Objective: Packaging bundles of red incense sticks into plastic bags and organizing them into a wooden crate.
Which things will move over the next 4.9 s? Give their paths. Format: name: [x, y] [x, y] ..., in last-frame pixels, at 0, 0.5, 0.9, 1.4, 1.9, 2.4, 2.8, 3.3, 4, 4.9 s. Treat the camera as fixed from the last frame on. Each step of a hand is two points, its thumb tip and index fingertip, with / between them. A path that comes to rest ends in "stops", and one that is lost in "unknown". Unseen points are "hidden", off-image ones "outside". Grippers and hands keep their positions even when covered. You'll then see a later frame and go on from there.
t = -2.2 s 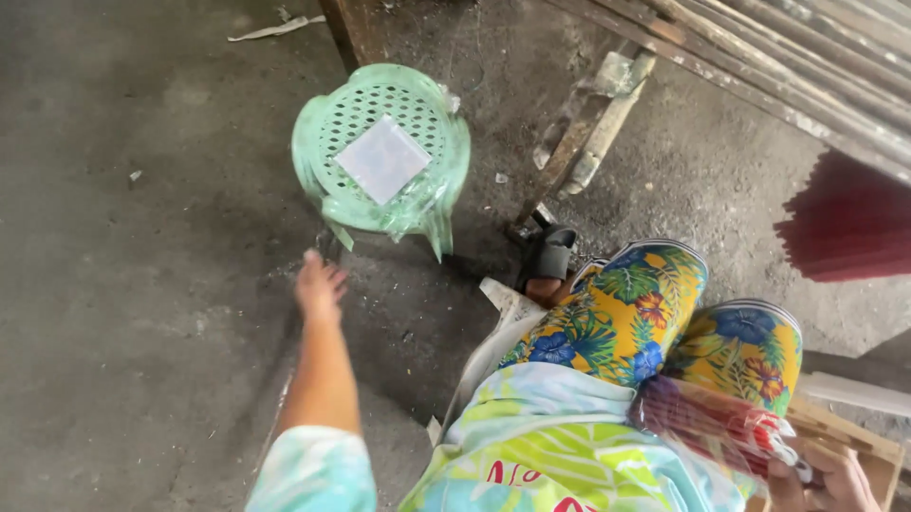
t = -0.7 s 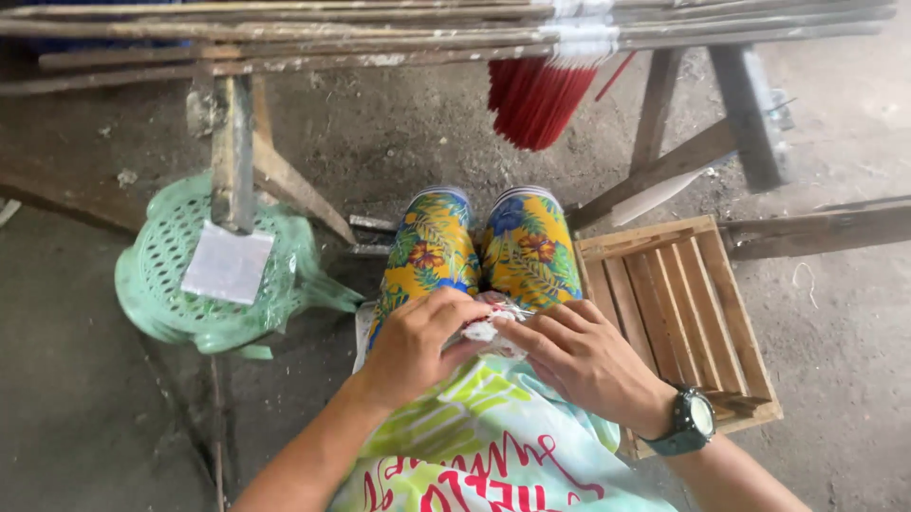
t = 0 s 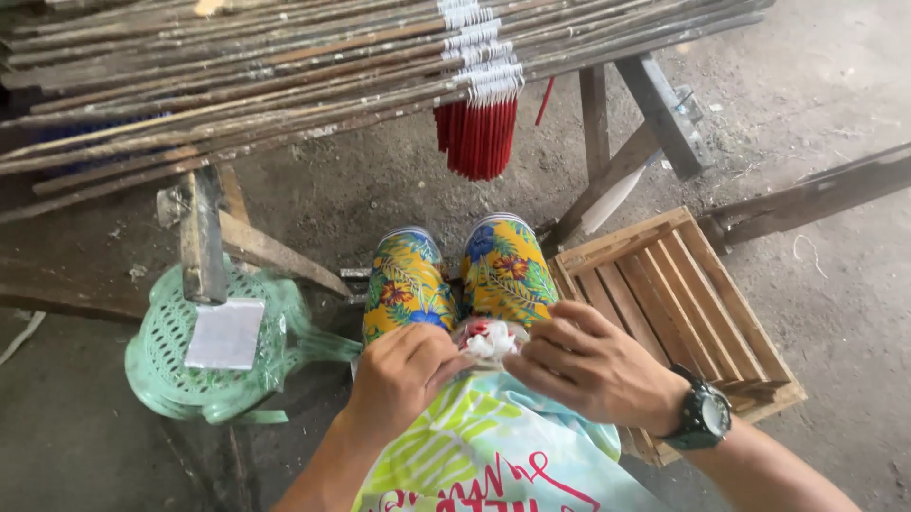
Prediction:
bagged bundle of red sticks: [488, 341] [507, 328] [516, 329] [512, 324] [506, 325] [504, 321] [563, 294] [579, 257] [590, 294] [582, 291]
left hand: [471, 356]/[450, 356] [499, 336]/[484, 341] [554, 286]/[525, 292] [488, 312]/[466, 273] [451, 231]/[423, 222] [516, 269]/[497, 291] [565, 244]/[554, 250] [585, 226]/[586, 229] [592, 265]/[591, 261] [597, 275]/[594, 251]
right hand: [526, 365]/[509, 353] [550, 322]/[535, 320] [525, 354]/[507, 277] [504, 352]/[493, 330] [516, 359]/[504, 326] [526, 296]/[498, 262] [579, 245]/[576, 244] [604, 251]/[601, 232] [617, 267]/[609, 261] [600, 265]/[606, 246]

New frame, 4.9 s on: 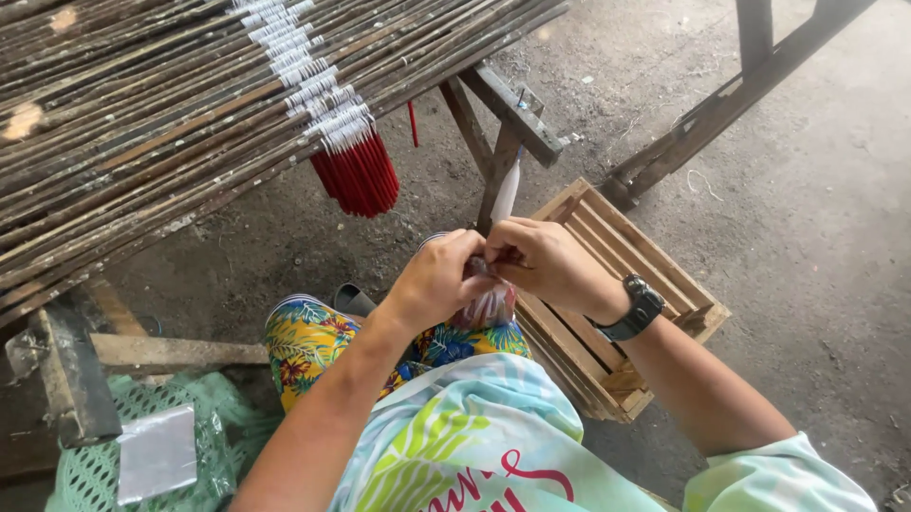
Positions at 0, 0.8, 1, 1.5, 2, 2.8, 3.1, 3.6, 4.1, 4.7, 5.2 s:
bagged bundle of red sticks: [487, 302] [480, 294] [468, 289] [415, 269] [369, 274] [355, 278] [394, 319] [501, 350] [520, 305] [481, 283] [469, 292]
left hand: [496, 282]/[488, 260] [501, 261]/[483, 270] [459, 193]/[443, 213] [366, 172]/[355, 186] [265, 252]/[270, 269] [265, 259]/[270, 272] [390, 314]/[373, 318] [540, 296]/[512, 291] [508, 337]/[501, 300] [451, 342]/[447, 304] [433, 315]/[435, 298]
right hand: [493, 273]/[493, 254] [490, 329]/[460, 273] [491, 318]/[424, 296] [473, 302]/[428, 313] [434, 272]/[425, 231] [414, 278]/[408, 241] [399, 344]/[384, 284] [497, 332]/[504, 332] [520, 253]/[506, 252] [537, 204]/[514, 214] [531, 224]/[518, 227]

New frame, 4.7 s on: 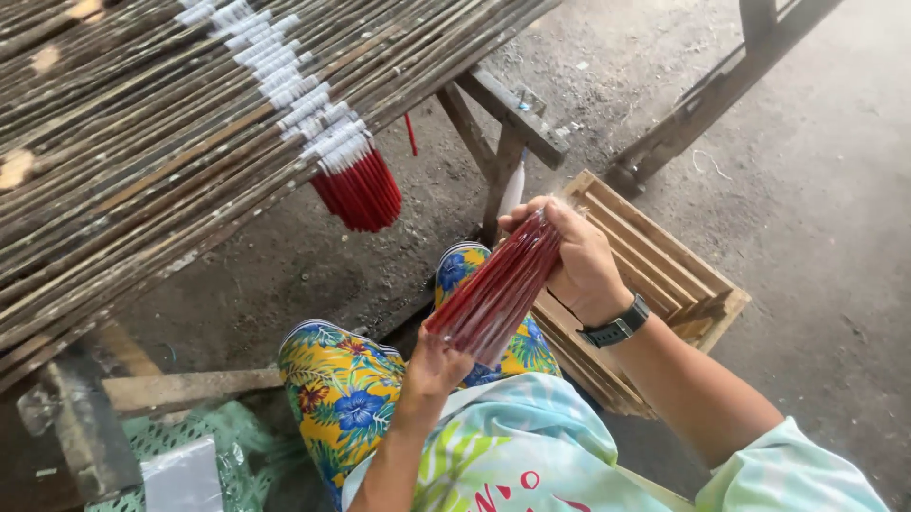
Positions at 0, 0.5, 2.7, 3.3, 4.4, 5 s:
bagged bundle of red sticks: [495, 287] [483, 295] [538, 253] [537, 265] stops
left hand: [470, 351]/[462, 311] [449, 323]/[448, 305] [474, 338]/[471, 315] [496, 297]/[481, 280] [313, 424]/[305, 429] [175, 501]/[170, 505]
right hand: [548, 203]/[525, 214] [542, 221]/[529, 226] [554, 222]/[548, 236] [531, 289]/[534, 292] [364, 166]/[335, 137] [360, 181]/[341, 142]

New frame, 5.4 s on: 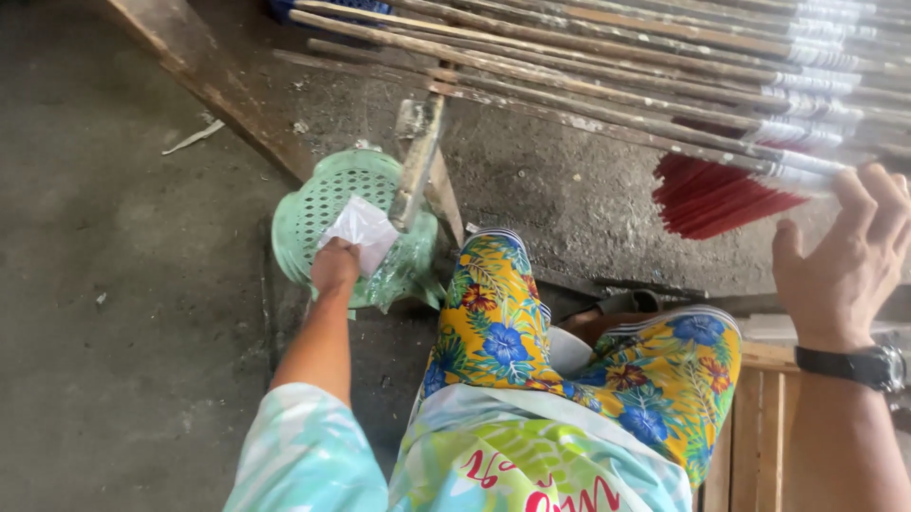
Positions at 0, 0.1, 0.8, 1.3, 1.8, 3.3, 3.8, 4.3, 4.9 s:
clear plastic bag: [362, 232] [360, 233] [306, 263] [638, 400] [700, 405] [720, 378] [734, 346] [697, 368] [733, 292]
bundle of red sticks with white strings: hidden hidden [772, 209] [784, 214] [784, 214] [784, 214] [784, 214] [702, 254] [726, 233]
bundle of red sticks with white strings: hidden hidden hidden hidden hidden hidden hidden [719, 225] [773, 195]
long thin wooden rod: hidden hidden [740, 169] [723, 162] [723, 162] [723, 162] [725, 160] [650, 190] [678, 192]
long thin wooden rod: hidden hidden [739, 154] [727, 148] [727, 148] [727, 148] [742, 152] [679, 183] [791, 173]
left hand: [353, 244]/[348, 250] [345, 242]/[343, 248] [308, 212]/[292, 243] [672, 351]/[615, 358] [678, 366]/[660, 360] [721, 381]/[697, 358] [677, 179]/[699, 134] [577, 176]/[593, 151] [694, 232]/[685, 213]
right hand: [794, 228]/[839, 178] [795, 225]/[840, 180] [801, 249]/[869, 197] [668, 396]/[658, 370] [741, 376]/[711, 389] [743, 363]/[734, 369] [757, 354]/[769, 343] [712, 364]/[715, 357] [766, 278]/[768, 280]

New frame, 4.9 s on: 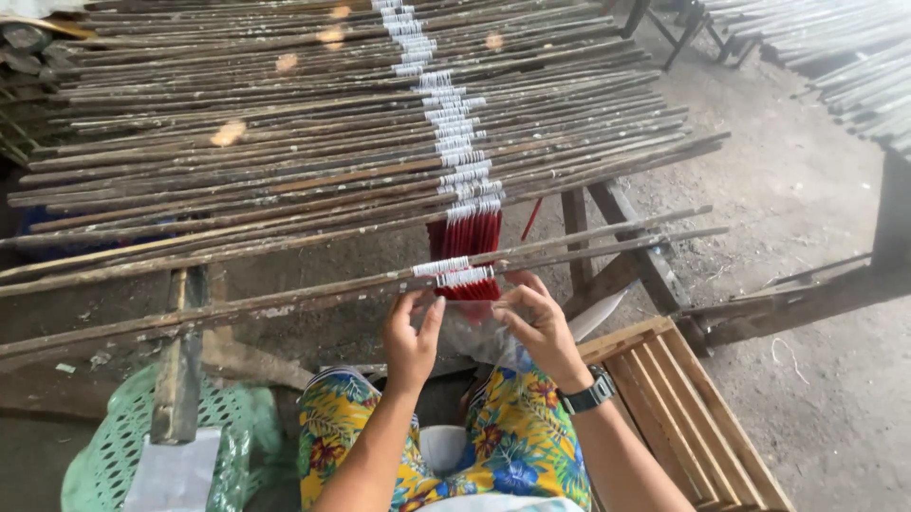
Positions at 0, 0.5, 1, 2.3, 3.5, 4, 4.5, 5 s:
clear plastic bag: [481, 334] [483, 330] [484, 356] [569, 334] [461, 428] [463, 426] [467, 413] [459, 401]
bundle of red sticks with white strings: [470, 289] [448, 295] [448, 303] [441, 359] [444, 339] [435, 336] stops
left hand: [440, 303]/[431, 291] [457, 304]/[446, 300] [452, 294]/[445, 290] [431, 386]/[477, 368] [474, 351]/[465, 325] [469, 348]/[453, 325] [467, 349]/[455, 329] [458, 354]/[449, 340]
right hand: [494, 313]/[499, 312] [479, 318]/[483, 320] [487, 321]/[493, 320] [581, 333]/[579, 327] [475, 418]/[479, 395] [489, 402]/[490, 382] [485, 380]/[489, 362] [462, 376]/[459, 366]

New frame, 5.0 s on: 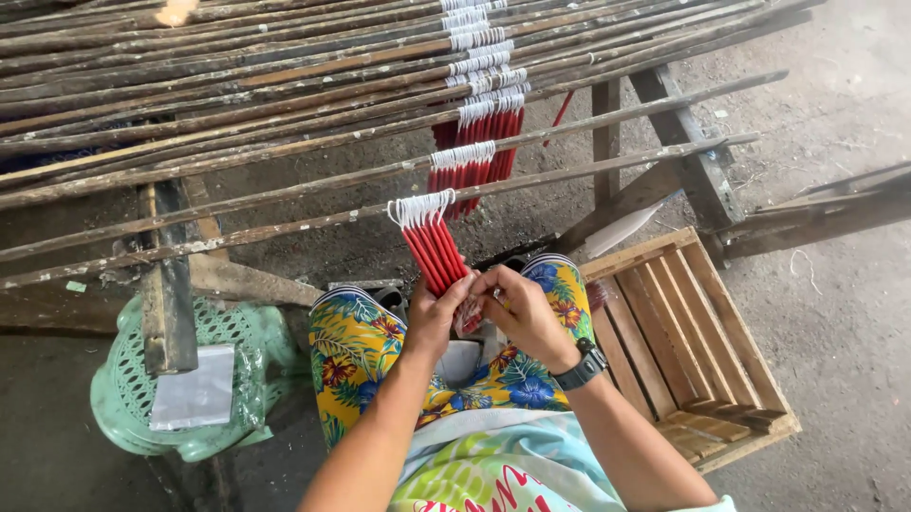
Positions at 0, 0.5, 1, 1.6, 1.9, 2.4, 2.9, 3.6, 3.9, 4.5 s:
clear plastic bag: [474, 324] [469, 343] [476, 365] [466, 367] [458, 335] [450, 290] [462, 262] [512, 245] [507, 238] [500, 251]
bundle of red sticks with white strings: [438, 256] [436, 253] [443, 271] [446, 265] [450, 257] [444, 242] [456, 229] [505, 218] stops
bundle of red sticks with white strings: [461, 172] [461, 172] [461, 172] [461, 172] [461, 172] [461, 172] [461, 172] [461, 178] [447, 210] [451, 270]
long thin wooden rod: [396, 168] [396, 168] [396, 168] [396, 168] [396, 168] [396, 168] [396, 168] [396, 168] [396, 168] [377, 193]
left hand: [472, 276]/[461, 260] [477, 286]/[442, 271] [467, 373]/[449, 354] [444, 352]/[444, 336] [434, 312]/[436, 306] [422, 258]/[422, 249] [456, 226]/[446, 220] [499, 169]/[488, 134] [477, 194]/[469, 182] [461, 298]/[489, 263]
right hand: [476, 298]/[473, 288] [469, 293]/[452, 287] [470, 288]/[429, 311] [470, 297]/[448, 289] [476, 294]/[458, 278] [478, 264]/[477, 256] [484, 262]/[483, 259] [523, 257]/[523, 252] [521, 257]/[522, 252] [507, 273]/[503, 268]

